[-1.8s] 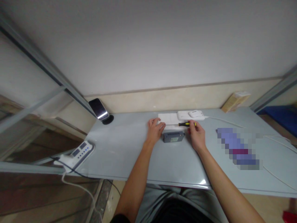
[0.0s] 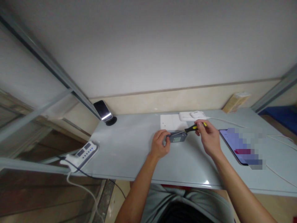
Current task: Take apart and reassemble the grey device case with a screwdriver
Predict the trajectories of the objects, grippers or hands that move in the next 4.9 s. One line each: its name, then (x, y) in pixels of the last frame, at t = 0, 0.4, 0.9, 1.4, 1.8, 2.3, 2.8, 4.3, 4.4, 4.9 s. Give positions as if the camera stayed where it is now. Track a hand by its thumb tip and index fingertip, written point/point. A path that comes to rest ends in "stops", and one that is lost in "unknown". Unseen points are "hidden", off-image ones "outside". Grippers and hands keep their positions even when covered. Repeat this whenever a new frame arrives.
black and yellow screwdriver: (189, 129) (185, 128) (174, 125) (188, 116) (181, 125) (182, 125) (182, 126) (189, 125) stops
left hand: (167, 137)/(170, 135) (167, 138)/(170, 137) (167, 138)/(170, 138) (169, 138)/(171, 137) (169, 137)/(171, 137) (167, 134)/(168, 134) (167, 135)/(168, 136) (170, 125)/(170, 124) stops
right hand: (197, 122)/(194, 123) (191, 121)/(188, 121) (177, 124)/(168, 118) (195, 115)/(194, 116) (185, 122)/(184, 122) (186, 123)/(185, 123) (186, 124)/(185, 124) (197, 122)/(195, 122) stops

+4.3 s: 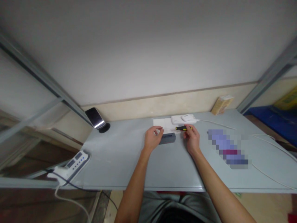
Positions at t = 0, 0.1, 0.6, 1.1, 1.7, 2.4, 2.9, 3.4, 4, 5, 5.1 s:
black and yellow screwdriver: (180, 128) (180, 128) (179, 128) (180, 129) (179, 129) (184, 129) (183, 130) (193, 129) (189, 128) (179, 122) (175, 122)
left hand: (162, 130)/(162, 128) (161, 129)/(162, 130) (161, 130)/(162, 130) (161, 130)/(163, 130) (160, 131)/(161, 131) (163, 132)/(166, 132) (164, 133)/(164, 134) (172, 139)/(170, 132) (172, 139)/(172, 134) (170, 138)/(171, 134) (166, 135)/(167, 131)
right hand: (187, 125)/(185, 126) (186, 125)/(184, 126) (186, 125)/(184, 126) (186, 126)/(185, 126) (186, 126)/(185, 126) (189, 127)/(193, 125) (189, 128)/(193, 126) (200, 127)/(205, 125) (193, 125)/(196, 122) (184, 118)/(185, 120) (178, 120)/(180, 121)

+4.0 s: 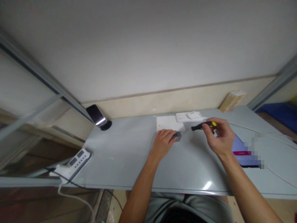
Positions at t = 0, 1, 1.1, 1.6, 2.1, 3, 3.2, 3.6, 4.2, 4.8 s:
black and yellow screwdriver: (197, 127) (184, 120) (180, 120) (174, 124) (174, 125) (175, 126) (181, 123) (181, 126) (180, 126) (166, 124)
left hand: (177, 138)/(177, 132) (176, 137)/(176, 132) (171, 134)/(173, 129) (155, 128)/(156, 125) (158, 130)/(158, 129) (158, 129)/(159, 128) (154, 127)/(156, 125) (161, 131)/(161, 131) (163, 133)/(162, 133) (163, 133)/(162, 132)
right hand: (202, 124)/(205, 121) (191, 115)/(191, 118) (184, 118)/(186, 118) (178, 122)/(180, 121) (178, 123)/(180, 122) (180, 122)/(181, 121) (188, 118)/(187, 119) (188, 121)/(187, 120) (186, 122)/(186, 120) (169, 121)/(161, 114)

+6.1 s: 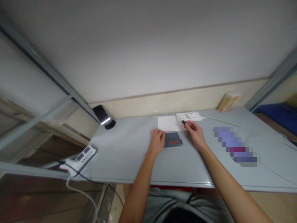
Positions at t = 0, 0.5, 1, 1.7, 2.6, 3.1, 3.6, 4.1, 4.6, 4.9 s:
black and yellow screwdriver: (184, 123) (202, 151) (202, 155) (198, 142) (178, 128) (184, 122) (184, 123) (183, 129) (183, 130) (186, 128)
grey device case: (172, 140) (172, 139) (172, 139) (172, 139) (172, 139) (172, 139) (172, 140) (167, 143) (164, 145) (164, 145)
left hand: (164, 132)/(167, 134) (163, 153)/(167, 151) (162, 150)/(165, 150) (161, 135)/(163, 135) (163, 125)/(164, 123) (161, 124)/(162, 126) (168, 140)/(167, 137) (166, 136)/(165, 132) (166, 132)/(166, 132) (167, 131)/(168, 130)
right hand: (185, 124)/(185, 123) (204, 149)/(205, 153) (206, 150)/(207, 158) (202, 140)/(201, 144) (178, 125)/(179, 128) (184, 122)/(188, 121) (186, 121)/(188, 122) (184, 121)/(186, 125) (184, 122)/(186, 126) (188, 120)/(188, 124)

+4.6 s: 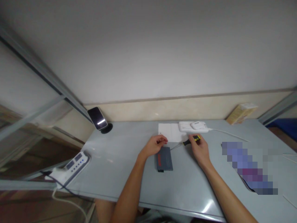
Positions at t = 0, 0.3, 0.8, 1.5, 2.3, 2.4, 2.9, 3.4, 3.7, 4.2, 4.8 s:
black and yellow screwdriver: (187, 142) (190, 141) (189, 138) (188, 148) (187, 147) (190, 144) (196, 144) (194, 130) (188, 132) (193, 134) (191, 134)
grey device case: (164, 159) (164, 159) (164, 159) (164, 159) (165, 157) (167, 155) (171, 154) (172, 149) stops
left hand: (167, 142)/(167, 142) (168, 142)/(170, 140) (169, 141)/(170, 140) (163, 133)/(163, 133) (168, 150)/(173, 148) (167, 148)/(173, 148) (175, 150)/(174, 144) (177, 151)/(173, 143) (177, 151)/(176, 144) (178, 152)/(178, 146) (178, 152)/(178, 145)
right hand: (189, 134)/(190, 137) (193, 133)/(193, 136) (193, 132)/(192, 135) (188, 140)/(190, 142) (188, 139)/(189, 142) (191, 136)/(192, 139) (203, 132)/(198, 135) (205, 120)/(196, 123) (194, 122)/(191, 124) (198, 125)/(195, 126) (194, 125)/(192, 127)

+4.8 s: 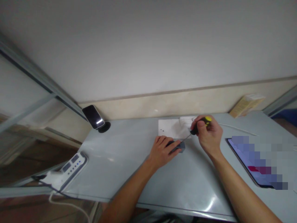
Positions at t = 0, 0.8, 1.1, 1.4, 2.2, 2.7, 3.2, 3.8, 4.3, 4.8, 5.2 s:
left hand: (179, 149)/(179, 142) (180, 149)/(180, 143) (180, 150)/(180, 143) (180, 150)/(179, 143) (180, 150)/(179, 143) (181, 150)/(179, 143) (178, 148)/(177, 140) (178, 146)/(177, 142) (175, 144)/(175, 144) (158, 131)/(159, 132) (158, 131)/(159, 129)
right hand: (198, 120)/(195, 122) (204, 121)/(202, 115) (203, 120)/(201, 114) (202, 123)/(203, 118) (201, 123)/(200, 114) (203, 121)/(200, 114) (203, 121)/(202, 115) (205, 120)/(204, 115) (203, 119)/(202, 114) (199, 117)/(199, 116) (199, 119)/(199, 118)

